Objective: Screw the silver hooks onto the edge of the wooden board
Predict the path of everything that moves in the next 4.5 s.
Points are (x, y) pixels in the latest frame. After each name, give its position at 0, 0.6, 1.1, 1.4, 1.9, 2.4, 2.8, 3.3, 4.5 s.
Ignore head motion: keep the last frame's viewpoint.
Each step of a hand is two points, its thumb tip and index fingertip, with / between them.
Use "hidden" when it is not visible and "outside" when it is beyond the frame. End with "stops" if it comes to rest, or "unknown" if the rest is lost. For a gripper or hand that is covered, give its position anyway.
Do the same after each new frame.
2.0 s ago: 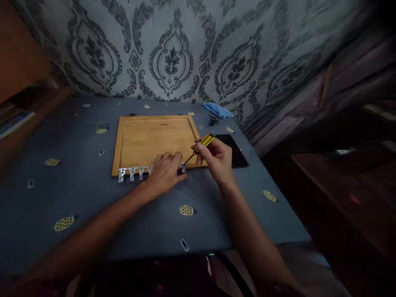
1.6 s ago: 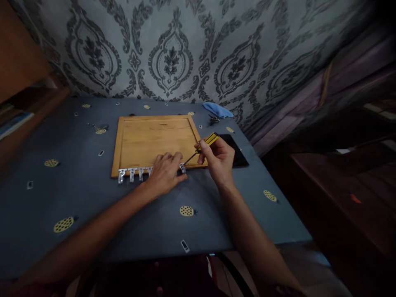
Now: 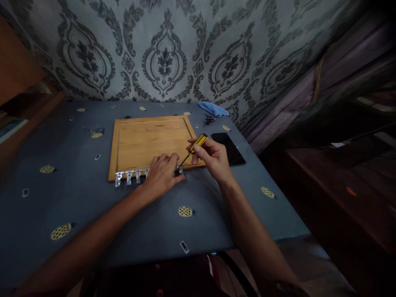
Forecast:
right hand: (192, 145)/(189, 145) (190, 146)/(187, 144) (195, 141)/(199, 144) (188, 145)/(195, 147) (191, 146)/(187, 145) (188, 150)/(188, 147) (183, 152)/(190, 150) (181, 153)/(187, 151) (191, 146)/(184, 145)

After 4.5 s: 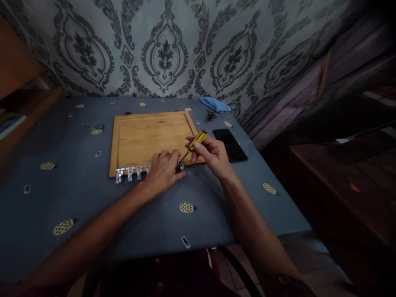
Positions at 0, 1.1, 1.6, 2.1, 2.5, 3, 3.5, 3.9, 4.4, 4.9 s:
left hand: (183, 172)/(180, 161) (184, 172)/(180, 161) (183, 173)/(180, 162) (182, 172)/(180, 160) (183, 172)/(181, 159) (183, 171)/(181, 159) (197, 141)/(196, 130) (198, 138)/(197, 140) (196, 138)/(192, 140) (189, 138)/(195, 133)
right hand: (193, 142)/(185, 141) (190, 142)/(194, 145) (187, 145)/(186, 145) (188, 144)/(183, 144) (184, 146)/(190, 148) (185, 148)/(188, 150) (187, 146)/(193, 152) (182, 156)/(184, 152) (180, 174)/(180, 152) (180, 174)/(179, 154)

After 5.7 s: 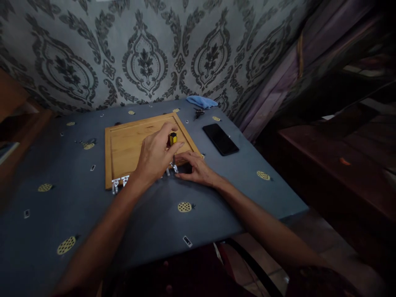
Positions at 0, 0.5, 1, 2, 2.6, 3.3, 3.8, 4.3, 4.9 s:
yellow and black screwdriver: (173, 146) (172, 148) (171, 146) (163, 149) (167, 147) (166, 147) (173, 146) stops
left hand: (177, 142)/(179, 133) (174, 141)/(179, 136) (188, 124)/(179, 135) (169, 113)/(169, 131) (180, 118)/(175, 129) (174, 112)/(173, 129) (190, 127)/(181, 127) (193, 117)/(187, 134) (187, 120)/(180, 129)

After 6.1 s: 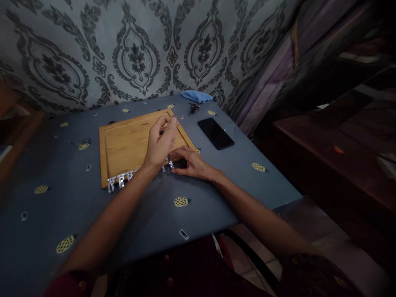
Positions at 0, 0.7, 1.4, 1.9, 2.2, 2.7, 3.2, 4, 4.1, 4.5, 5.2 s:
yellow and black screwdriver: (165, 142) (166, 145) (167, 144) (150, 148) (150, 150) (149, 150) (155, 149) (160, 144) (162, 144) (165, 141) (166, 138)
left hand: (180, 113)/(175, 128) (182, 114)/(176, 131) (178, 105)/(176, 129) (152, 109)/(156, 131) (151, 111)/(154, 132) (143, 114)/(150, 134) (146, 110)/(155, 131) (163, 114)/(169, 132) (170, 116)/(174, 131) (180, 115)/(176, 124) (181, 110)/(179, 128)

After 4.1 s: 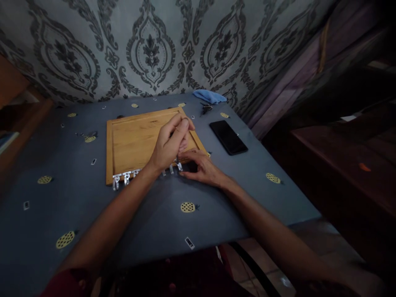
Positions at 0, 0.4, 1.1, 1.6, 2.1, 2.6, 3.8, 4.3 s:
left hand: (192, 115)/(191, 132) (199, 115)/(193, 124) (201, 109)/(195, 128) (187, 103)/(187, 123) (195, 109)/(193, 126) (198, 124)/(200, 129) (194, 116)/(190, 126) (202, 118)/(197, 128)

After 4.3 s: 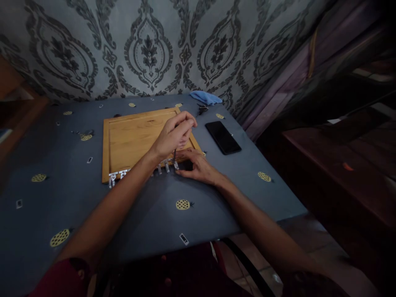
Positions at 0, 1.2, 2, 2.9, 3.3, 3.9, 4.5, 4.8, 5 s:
left hand: (197, 117)/(192, 127) (193, 123)/(182, 125) (195, 113)/(187, 123) (197, 111)/(189, 124) (190, 103)/(188, 128) (182, 96)/(185, 125) (194, 108)/(186, 124) (198, 105)/(193, 131) (209, 105)/(198, 138)

